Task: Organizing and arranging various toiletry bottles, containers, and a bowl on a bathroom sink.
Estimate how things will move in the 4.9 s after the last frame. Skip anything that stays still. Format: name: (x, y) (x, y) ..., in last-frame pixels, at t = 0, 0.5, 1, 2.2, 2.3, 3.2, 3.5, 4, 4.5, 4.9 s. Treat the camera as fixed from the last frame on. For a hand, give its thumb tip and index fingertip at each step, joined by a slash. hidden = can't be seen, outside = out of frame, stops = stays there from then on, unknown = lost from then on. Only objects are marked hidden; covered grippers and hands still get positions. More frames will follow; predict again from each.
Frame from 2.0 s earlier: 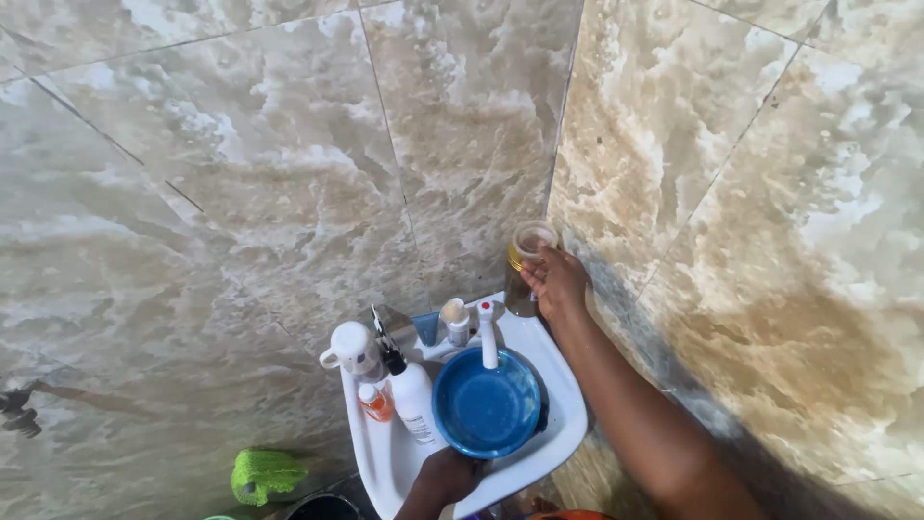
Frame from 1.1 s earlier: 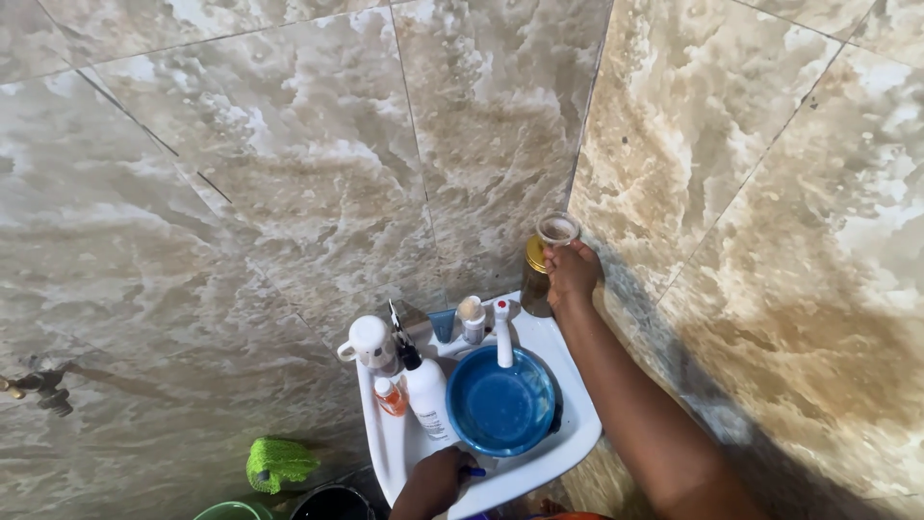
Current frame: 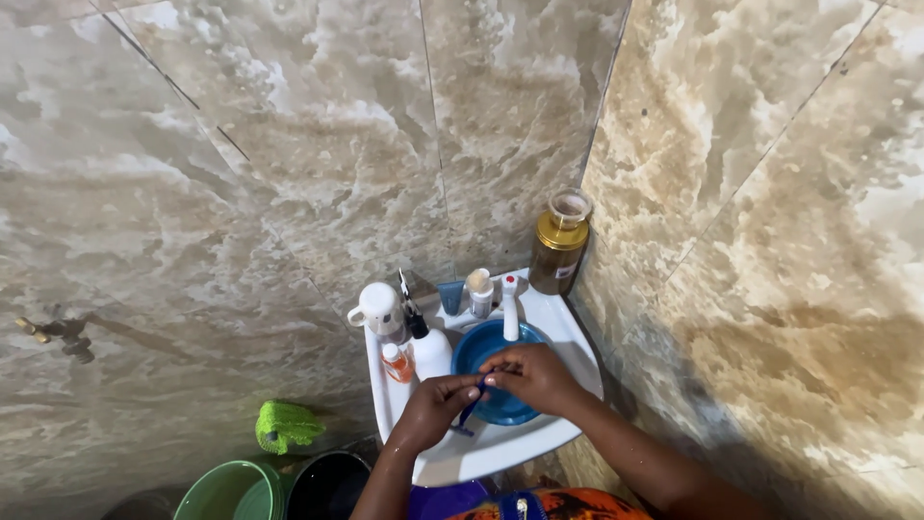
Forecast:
blue disposable razor: (471, 406) (521, 303) (576, 207) (573, 202) (570, 200) (561, 198) stops
left hand: (475, 391)/(485, 382) (453, 418)/(449, 409) (455, 430)/(452, 420) (456, 435)/(453, 429) (457, 433)/(453, 427) (455, 435)/(452, 429) (454, 433)/(449, 427) (454, 429)/(451, 428) (451, 428)/(446, 426) (449, 429)/(444, 425)
right hand: (490, 379)/(485, 371) (549, 313)/(553, 312) (596, 227)/(599, 226) (558, 229)/(564, 225) (546, 226)/(553, 219) (530, 219)/(551, 207) (514, 279)/(520, 280) (543, 382)/(545, 375) (547, 407)/(547, 393) (535, 418)/(527, 378)

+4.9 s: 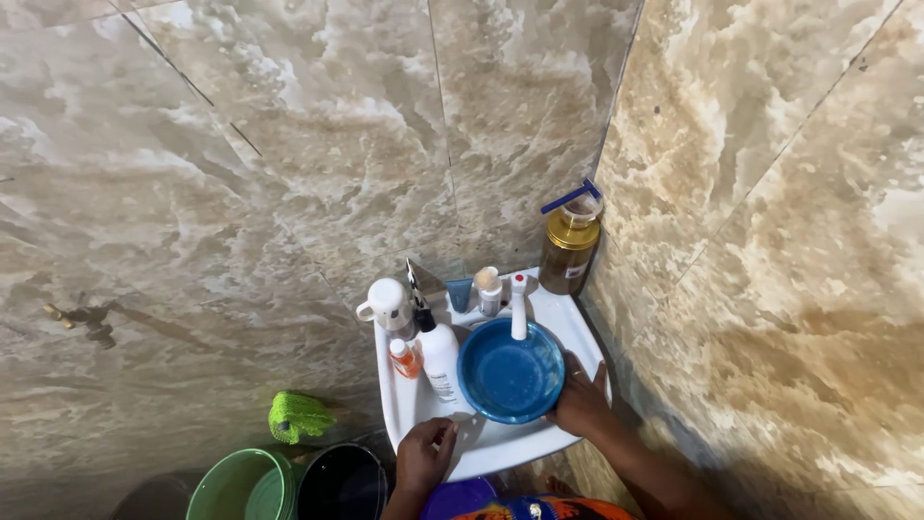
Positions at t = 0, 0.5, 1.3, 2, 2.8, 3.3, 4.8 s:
blue plastic bowl: (510, 371) (510, 371) (510, 371) (510, 371) (518, 372) (548, 385) (592, 394)
white bottle with black pump: (440, 358) (447, 361) (453, 384) (461, 390) (444, 397) (443, 410) (456, 414)
white soap box with pink lid: hidden hidden hidden hidden (484, 356) (484, 356) (502, 368)
black scrubbing cloth: hidden (564, 407) (569, 411) (576, 417) (564, 416) (596, 426) (636, 454)
left hand: (455, 427)/(451, 423) (449, 364)/(440, 343) (440, 330)/(425, 308) (455, 356)/(441, 348) (433, 404)/(423, 386) (409, 437)/(401, 424) (488, 372)/(462, 365)
right hand: (543, 418)/(535, 378) (564, 421)/(580, 409) (565, 427)/(587, 421) (561, 426)/(580, 419) (554, 395)/(560, 398) (586, 402)/(589, 405) (634, 429)/(635, 427)

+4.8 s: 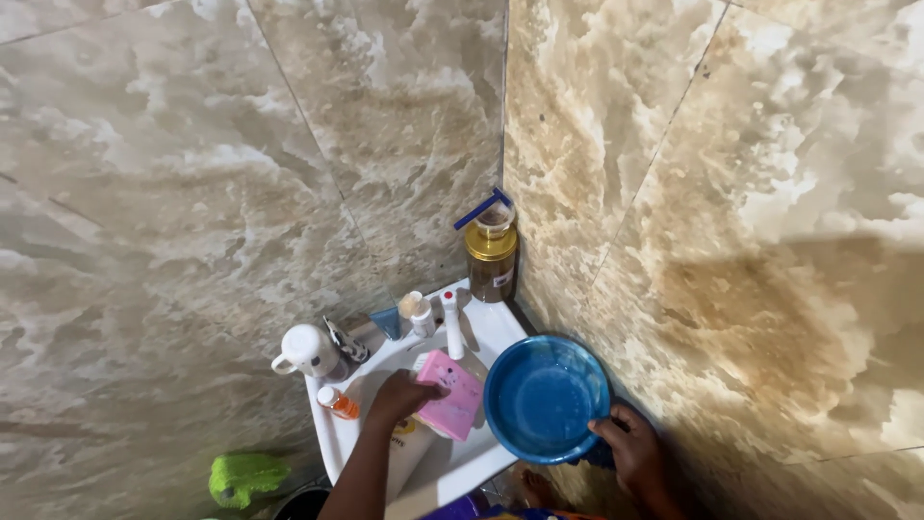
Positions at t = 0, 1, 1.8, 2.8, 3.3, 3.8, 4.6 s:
blue plastic bowl: (547, 399) (511, 363) (494, 398) (477, 412) (470, 379) (452, 389) (452, 389)
white soap box with pink lid: (448, 394) (386, 407) (374, 418) (390, 446) (385, 440) stops
black scrubbing cloth: (599, 449) (553, 408) (560, 416) (543, 436) (518, 422) (474, 375) (400, 444)
left hand: (444, 393)/(420, 390) (401, 424)/(351, 395) (396, 436)/(346, 407) (417, 470)/(368, 429) (407, 461)/(361, 425) (409, 453)/(371, 429) (369, 449)/(390, 431)
right hand: (594, 423)/(595, 422) (534, 409)/(546, 410) (534, 424)/(554, 421) (525, 401)/(528, 414) (505, 389)/(510, 407) (457, 382)/(452, 371) (458, 301)/(453, 292)

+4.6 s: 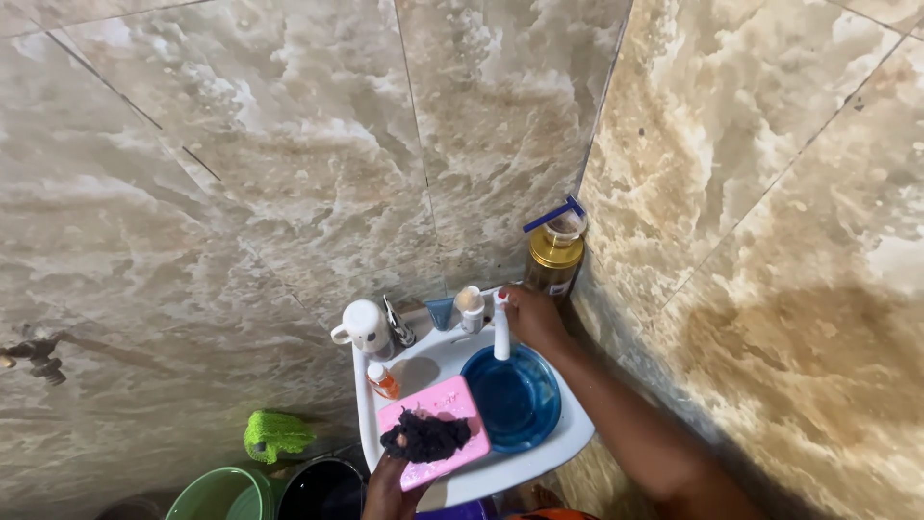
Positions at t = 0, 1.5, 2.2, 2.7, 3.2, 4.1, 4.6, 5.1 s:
white soap box with pink lid: (435, 430) (434, 437) (438, 438) (446, 427) (447, 401) (471, 424) (465, 419) (455, 408)
black scrubbing cloth: (429, 436) (427, 442) (431, 442) (442, 432) (452, 415) (452, 384) (474, 373) (446, 377)
left hand: (400, 436)/(419, 421) (397, 442)/(415, 429) (401, 438)/(421, 429) (414, 437)/(423, 418) (435, 413)/(438, 402) (476, 454)/(443, 399) (458, 457)/(427, 395) (442, 415)/(431, 397)
right hand: (504, 302)/(500, 293) (501, 307)/(488, 297) (502, 304)/(486, 303) (496, 319)/(480, 306) (445, 415)/(424, 395) (451, 369)/(450, 374) (465, 356)/(465, 366) (438, 363)/(435, 357)

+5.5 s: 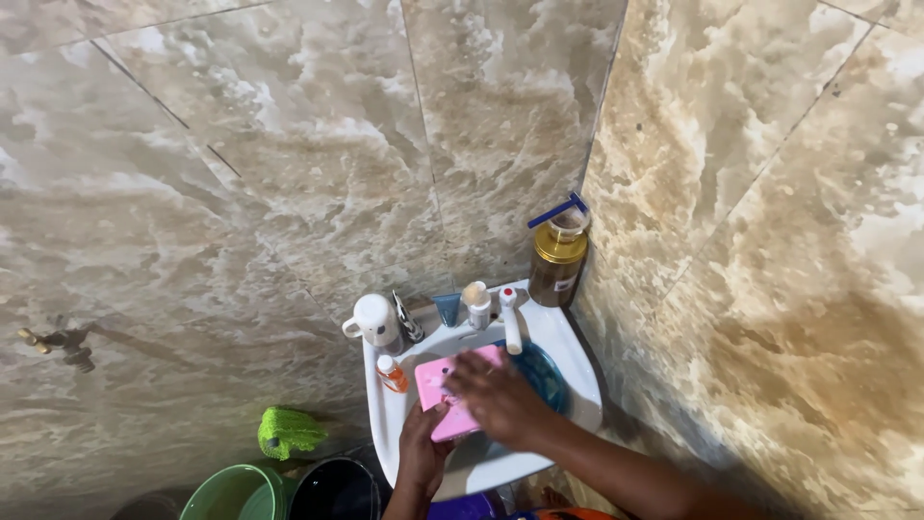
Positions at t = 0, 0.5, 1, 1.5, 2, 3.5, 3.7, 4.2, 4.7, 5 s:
black scrubbing cloth: (453, 384) (452, 368) (468, 357) (484, 345) (504, 359) (507, 381) (517, 365) (505, 373) (494, 391) (485, 418)
left hand: (438, 405)/(445, 387) (422, 392)/(439, 383) (422, 391)/(439, 379) (432, 386)/(455, 385) (423, 386)/(446, 382) (445, 390)/(455, 381) (446, 393)/(456, 386) (438, 394)/(450, 385) stops
right hand: (463, 407)/(441, 382) (456, 415)/(440, 381) (438, 403)/(429, 374) (492, 349)/(476, 343) (510, 344)/(494, 343) (488, 389)/(502, 379) (497, 372)/(512, 368) (497, 376)/(500, 365) (487, 395)/(488, 383) (473, 417)/(475, 407)

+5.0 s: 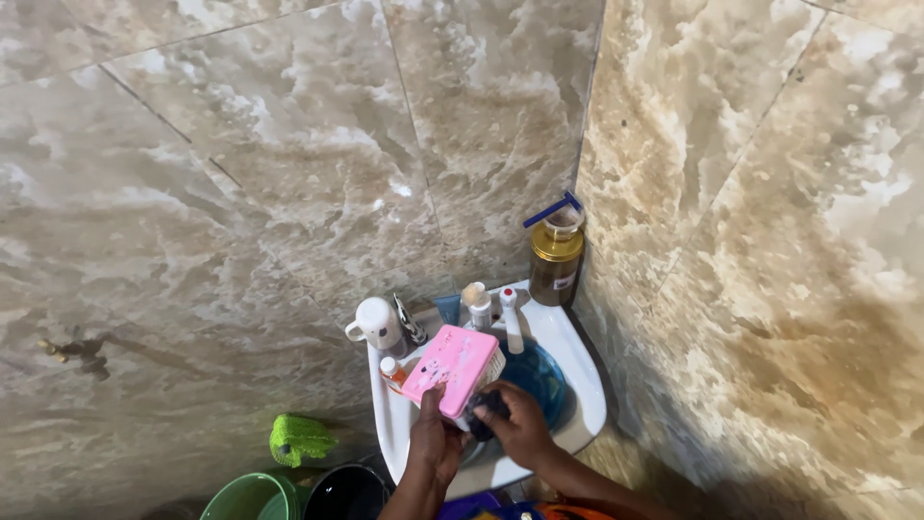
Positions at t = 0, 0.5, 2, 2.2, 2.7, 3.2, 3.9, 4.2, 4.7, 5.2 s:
white soap box with pink lid: (453, 373) (456, 375) (454, 378) (452, 376) (458, 379) (462, 368) (473, 369) (481, 387) (461, 368) (463, 363)
black scrubbing cloth: (488, 412) (502, 377) (512, 366) (494, 399) (517, 374) (519, 368) (521, 361) (516, 351) (515, 360) (480, 378)
left hand: (438, 385)/(454, 380) (443, 385)/(458, 384) (439, 387)/(462, 391) (437, 385)/(460, 385) (443, 390)/(466, 393) (445, 384)/(473, 390) (471, 392)/(480, 397) (447, 371)/(458, 368) (439, 360)/(441, 355) (441, 361)/(449, 354)
right hand: (476, 411)/(478, 402) (484, 385)/(494, 370) (499, 365)/(499, 350) (480, 397)/(479, 383) (502, 368)/(498, 357) (471, 436)/(465, 430) (499, 363)/(514, 336) (502, 363)/(494, 339) (506, 372)/(512, 338) (500, 419)/(471, 393)

